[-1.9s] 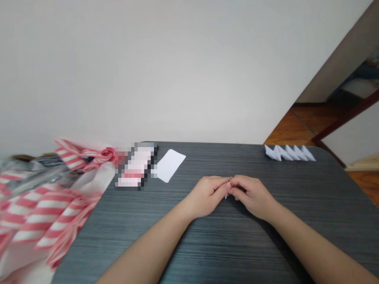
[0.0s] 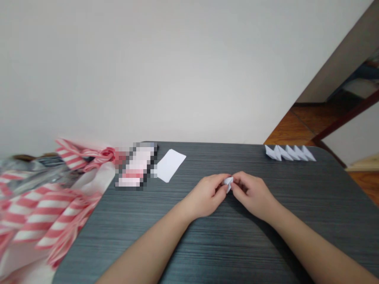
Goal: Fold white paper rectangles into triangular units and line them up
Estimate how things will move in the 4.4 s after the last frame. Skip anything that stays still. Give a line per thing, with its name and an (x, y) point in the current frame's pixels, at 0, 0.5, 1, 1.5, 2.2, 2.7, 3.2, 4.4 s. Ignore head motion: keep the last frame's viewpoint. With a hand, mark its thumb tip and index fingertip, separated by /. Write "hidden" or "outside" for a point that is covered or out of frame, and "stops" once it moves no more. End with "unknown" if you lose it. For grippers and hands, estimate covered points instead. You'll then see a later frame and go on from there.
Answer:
left hand: (229, 187)/(235, 186) (228, 189)/(233, 188) (227, 187)/(232, 176) (226, 185)/(231, 175) (224, 185)/(231, 182) (224, 185)/(230, 183) (227, 180)/(228, 173) (229, 183)/(227, 188)
right hand: (233, 186)/(231, 187) (233, 186)/(229, 182) (231, 185)/(229, 181) (231, 184)/(226, 180) (228, 188)/(224, 180) (229, 188)/(226, 184) (232, 185)/(227, 185) (230, 184)/(231, 193)

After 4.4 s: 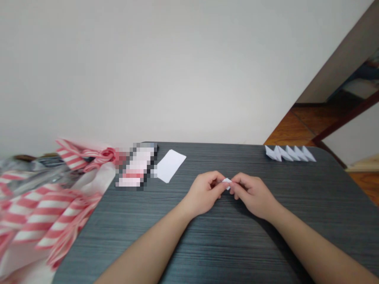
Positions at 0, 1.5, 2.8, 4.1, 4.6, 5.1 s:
left hand: (230, 183)/(228, 188) (227, 183)/(226, 190) (228, 181)/(224, 191) (228, 183)/(227, 195) (225, 181)/(224, 192) (222, 175)/(223, 181)
right hand: (231, 185)/(232, 193) (227, 190)/(232, 201) (228, 188)/(232, 198) (231, 185)/(231, 193) (232, 184)/(233, 191) (236, 180)/(234, 185)

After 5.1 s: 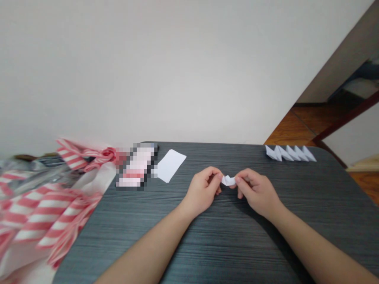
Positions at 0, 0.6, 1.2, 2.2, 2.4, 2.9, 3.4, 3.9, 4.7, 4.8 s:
left hand: (223, 175)/(223, 180) (221, 173)/(220, 175) (224, 178)/(226, 180) (224, 181)/(227, 184) (226, 181)/(227, 178) (225, 182)/(227, 188) (228, 184)/(226, 194) (227, 181)/(226, 191) stops
right hand: (236, 179)/(234, 185) (241, 175)/(239, 179) (240, 176)/(239, 179) (232, 181)/(230, 182) (232, 181)/(231, 181) (231, 183)/(231, 187) (231, 186)/(232, 193) stops

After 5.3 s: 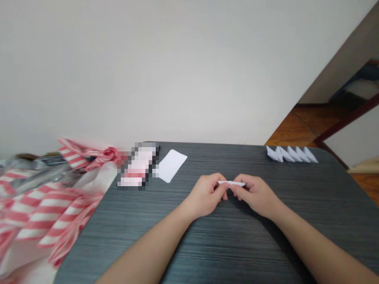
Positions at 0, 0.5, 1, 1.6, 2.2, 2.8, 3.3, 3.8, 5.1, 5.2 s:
left hand: (229, 184)/(226, 194) (228, 182)/(226, 191) (228, 180)/(226, 189) (226, 178)/(224, 188) (225, 178)/(224, 186) (228, 183)/(227, 192) (229, 186)/(227, 195) (229, 184)/(227, 193) (224, 177)/(228, 176) (224, 177)/(229, 176)
right hand: (232, 186)/(235, 195) (235, 184)/(236, 192) (234, 185)/(237, 192) (234, 186)/(237, 194) (235, 185)/(237, 193) (233, 186)/(235, 194) (232, 186)/(234, 193) (234, 183)/(236, 191) (241, 179)/(237, 188) (241, 179)/(237, 188)

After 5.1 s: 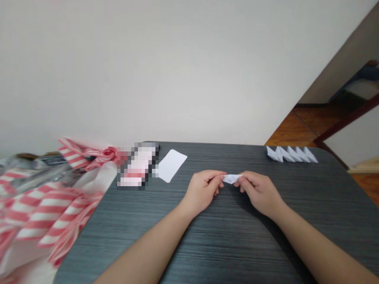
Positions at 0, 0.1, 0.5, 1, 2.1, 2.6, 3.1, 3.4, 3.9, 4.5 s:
left hand: (223, 176)/(228, 176) (223, 177)/(228, 175) (224, 177)/(230, 176) (223, 177)/(229, 175) (233, 189)/(230, 189) (230, 188)/(229, 189) (228, 188)/(229, 190) (228, 187)/(228, 190) (226, 185)/(228, 188) (228, 182)/(229, 189)
right hand: (240, 179)/(237, 188) (240, 179)/(236, 187) (239, 180)/(234, 183) (239, 179)/(234, 182) (232, 185)/(232, 184) (232, 184)/(230, 183) stops

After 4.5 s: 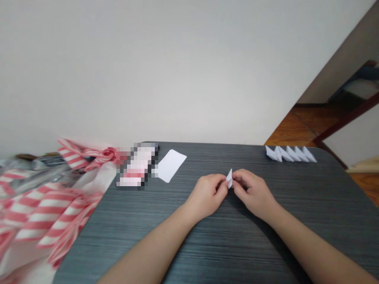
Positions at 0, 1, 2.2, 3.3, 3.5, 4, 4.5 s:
left hand: (228, 183)/(229, 190) (226, 181)/(226, 189) (225, 181)/(228, 188) (226, 182)/(229, 187) (226, 182)/(228, 187) (228, 184)/(234, 187) (224, 175)/(225, 177)
right hand: (234, 183)/(230, 183) (232, 184)/(227, 184) (233, 181)/(230, 185) (235, 179)/(232, 182) (235, 178)/(235, 185) (239, 179)/(234, 176) (240, 181)/(236, 181)

